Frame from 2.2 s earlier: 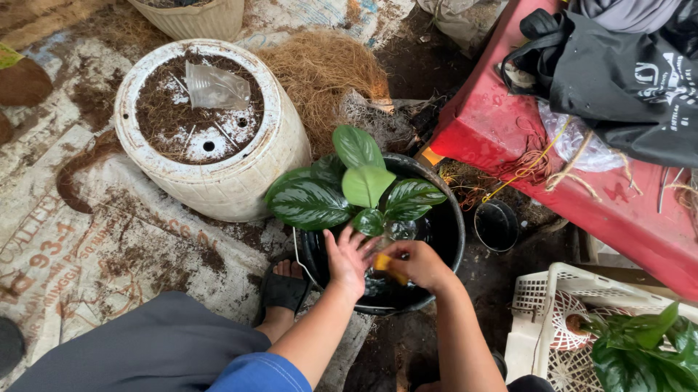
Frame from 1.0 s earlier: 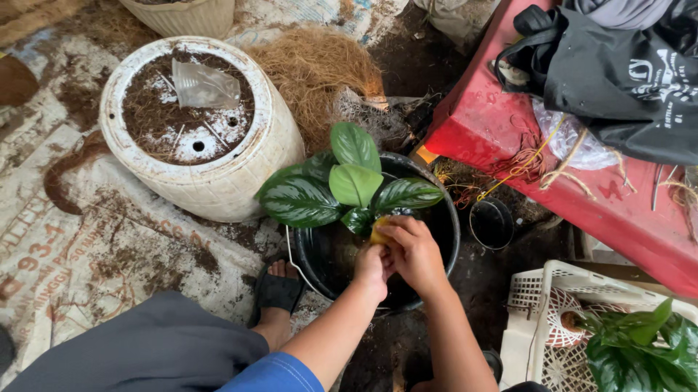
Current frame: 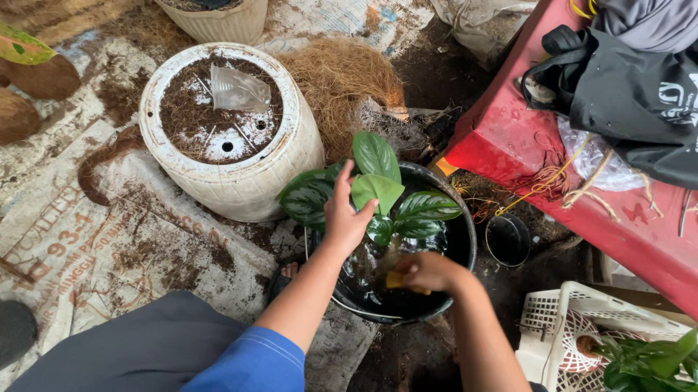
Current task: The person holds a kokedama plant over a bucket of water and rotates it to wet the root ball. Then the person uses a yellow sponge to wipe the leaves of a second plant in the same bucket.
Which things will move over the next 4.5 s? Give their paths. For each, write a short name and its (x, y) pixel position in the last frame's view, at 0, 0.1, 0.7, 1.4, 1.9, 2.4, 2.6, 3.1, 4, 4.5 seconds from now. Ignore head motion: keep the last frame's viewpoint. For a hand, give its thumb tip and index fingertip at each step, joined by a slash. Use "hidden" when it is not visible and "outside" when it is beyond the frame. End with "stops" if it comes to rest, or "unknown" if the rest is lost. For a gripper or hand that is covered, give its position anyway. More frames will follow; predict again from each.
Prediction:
green leafy kokedama plant: (373, 205) (376, 205) (371, 212) (375, 209) (374, 209) (374, 207) (373, 204) (374, 208) (390, 195) (379, 208)
yellow sponge: (399, 280) (416, 253) (375, 228) (358, 263) (405, 232) (367, 232) (355, 270) (414, 262) (433, 197) (381, 185)
left hand: (374, 203)/(351, 167) (381, 218)/(382, 209) (342, 242)/(357, 233) (335, 227)/(376, 235) (356, 243)/(378, 234) (336, 225)/(375, 226) (328, 217)/(376, 221) (364, 230)/(347, 215) (390, 180)/(394, 169) (366, 170)/(387, 172)
right hand: (406, 284)/(397, 275) (430, 260)/(421, 247) (383, 238)/(379, 219) (370, 271)/(359, 259) (412, 244)/(404, 226) (380, 238)/(366, 225) (368, 272)/(356, 264) (421, 270)/(418, 253) (444, 208)/(434, 185) (390, 200)/(388, 184)

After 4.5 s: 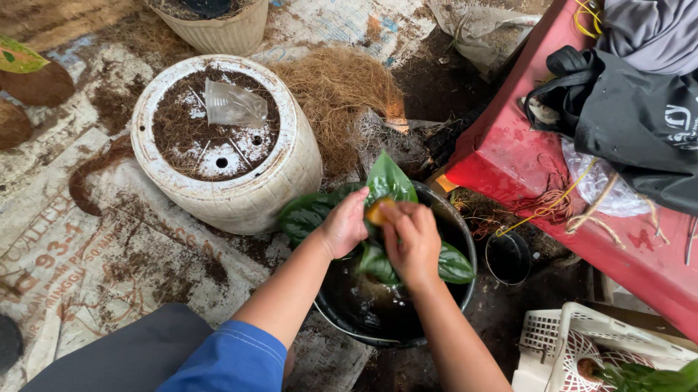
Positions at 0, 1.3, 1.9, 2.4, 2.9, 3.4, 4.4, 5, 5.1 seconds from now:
green leafy kokedama plant: (376, 234) (373, 242) (373, 245) (365, 255) (368, 256) (399, 258) (389, 214) (391, 202) (393, 203)
yellow sponge: (378, 211) (386, 213) (424, 236) hidden hidden hidden (380, 301) (380, 311) (390, 306)
left hand: (364, 191)/(386, 193) (374, 186)/(392, 188) (353, 217)/(402, 241) (321, 284)/(325, 279) (316, 249)/(360, 253) (367, 266)/(379, 275) (356, 250)/(364, 252) (392, 223)/(401, 223) (388, 233)/(396, 233)
right hand: (388, 226)/(386, 211) (394, 224)/(386, 211) (431, 245)/(426, 230) (394, 262)/(388, 246) (394, 279)/(388, 273) (403, 255)/(404, 236) (369, 291)/(376, 266) (382, 313)/(379, 291) (389, 306)/(378, 294)

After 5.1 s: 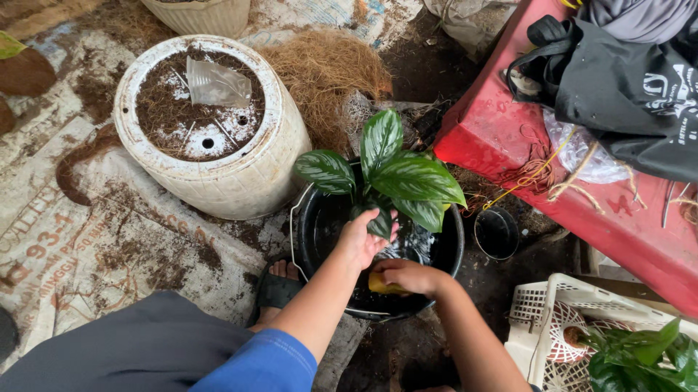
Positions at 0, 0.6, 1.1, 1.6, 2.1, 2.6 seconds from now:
green leafy kokedama plant: (382, 183) (381, 192) (375, 196) (376, 196) (377, 188) (375, 188)
yellow sponge: (382, 283) (379, 238) (355, 238) (377, 286) hidden hidden
left hand: (377, 212)/(386, 212) (370, 242)/(376, 232) (329, 225)/(370, 225) (331, 219)/(374, 218) (410, 231)/(412, 225) (387, 228)/(391, 230)
right hand: (380, 282)/(369, 273) (383, 239)/(383, 234) (360, 247)/(354, 234) (381, 285)/(374, 283) (387, 274)/(390, 257) (395, 265)/(403, 261)

